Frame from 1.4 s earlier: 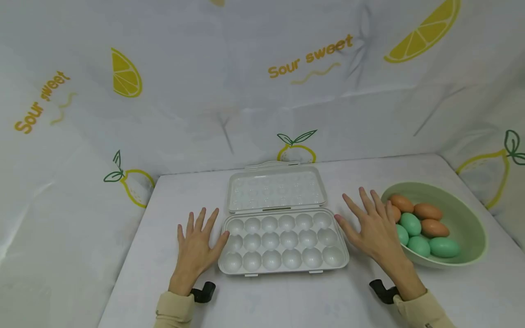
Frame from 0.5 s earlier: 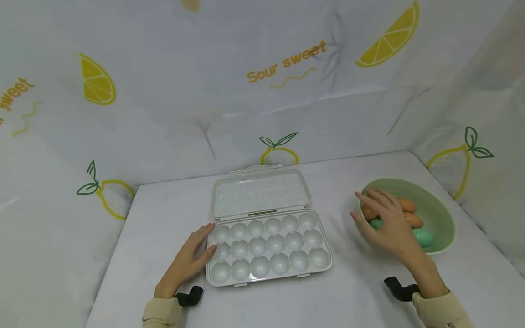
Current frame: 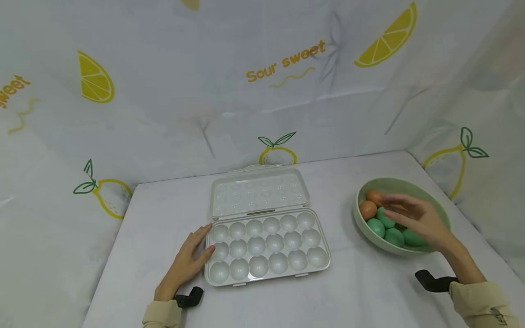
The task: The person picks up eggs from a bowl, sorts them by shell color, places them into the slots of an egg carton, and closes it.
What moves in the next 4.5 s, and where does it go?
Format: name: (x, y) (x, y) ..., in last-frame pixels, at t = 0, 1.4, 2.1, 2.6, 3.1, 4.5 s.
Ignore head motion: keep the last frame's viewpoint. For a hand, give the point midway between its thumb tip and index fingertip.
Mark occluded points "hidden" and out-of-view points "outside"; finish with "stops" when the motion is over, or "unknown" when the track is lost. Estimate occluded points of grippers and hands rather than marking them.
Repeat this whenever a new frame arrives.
green egg: (376, 228) (376, 224) (375, 222) (375, 210) (351, 197) (221, 227)
right hand: (392, 210) (379, 227) (374, 225) (375, 213) (353, 197) (221, 228)

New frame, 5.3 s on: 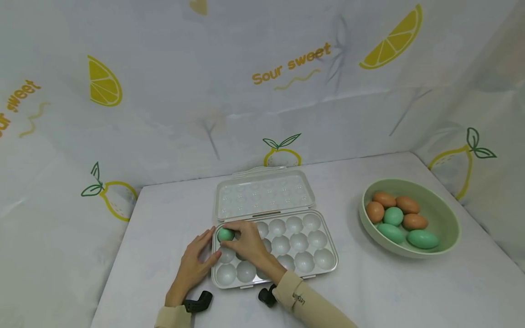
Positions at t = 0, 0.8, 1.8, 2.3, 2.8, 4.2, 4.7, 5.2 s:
right hand: (227, 236) (226, 235) (261, 229) (296, 223) (354, 216) (395, 230) (390, 235) (388, 232)

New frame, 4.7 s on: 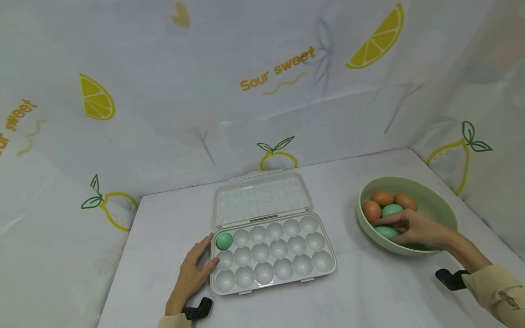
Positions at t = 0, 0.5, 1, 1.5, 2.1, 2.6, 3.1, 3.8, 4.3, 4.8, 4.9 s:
green egg: (387, 232) (382, 229) (372, 207) (334, 205) (277, 216) (240, 228) (239, 234) stops
right hand: (388, 234) (385, 231) (379, 208) (340, 205) (281, 218) (241, 230) (238, 235) (240, 239) (241, 238) (242, 232) (244, 232)

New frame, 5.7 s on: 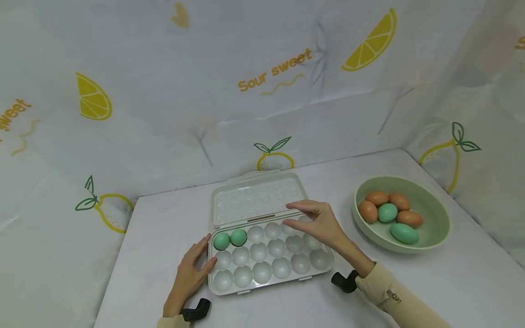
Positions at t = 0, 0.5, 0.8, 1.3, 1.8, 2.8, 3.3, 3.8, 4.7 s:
green egg: (404, 233) (404, 233) (404, 233) (404, 233) (404, 233) (399, 234) (394, 226) (364, 204) (285, 211)
right hand: (293, 217) (338, 209) (364, 209) (401, 215) (403, 227) (395, 238) (391, 228) (365, 203) (287, 213)

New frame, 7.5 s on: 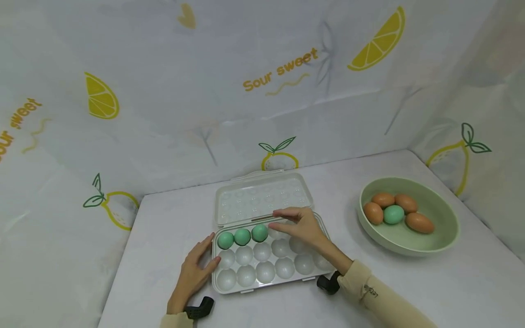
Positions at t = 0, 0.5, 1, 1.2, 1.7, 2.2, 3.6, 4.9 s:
green egg: (394, 214) (394, 214) (394, 214) (394, 214) (394, 214) (396, 215) (391, 210) (313, 206)
right hand: (278, 221) (327, 204) (360, 203) (374, 204) (399, 209) (393, 216) (391, 210) (314, 207)

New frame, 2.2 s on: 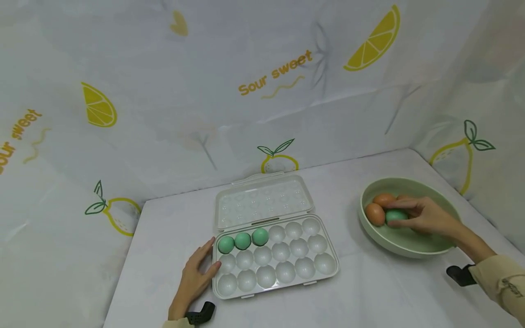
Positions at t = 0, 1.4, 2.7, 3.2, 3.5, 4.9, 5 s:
green egg: (396, 217) (391, 211) (311, 209) (281, 223) (275, 228) (276, 232) (276, 232)
right hand: (395, 217) (393, 211) (313, 210) (283, 225) (277, 229) stops

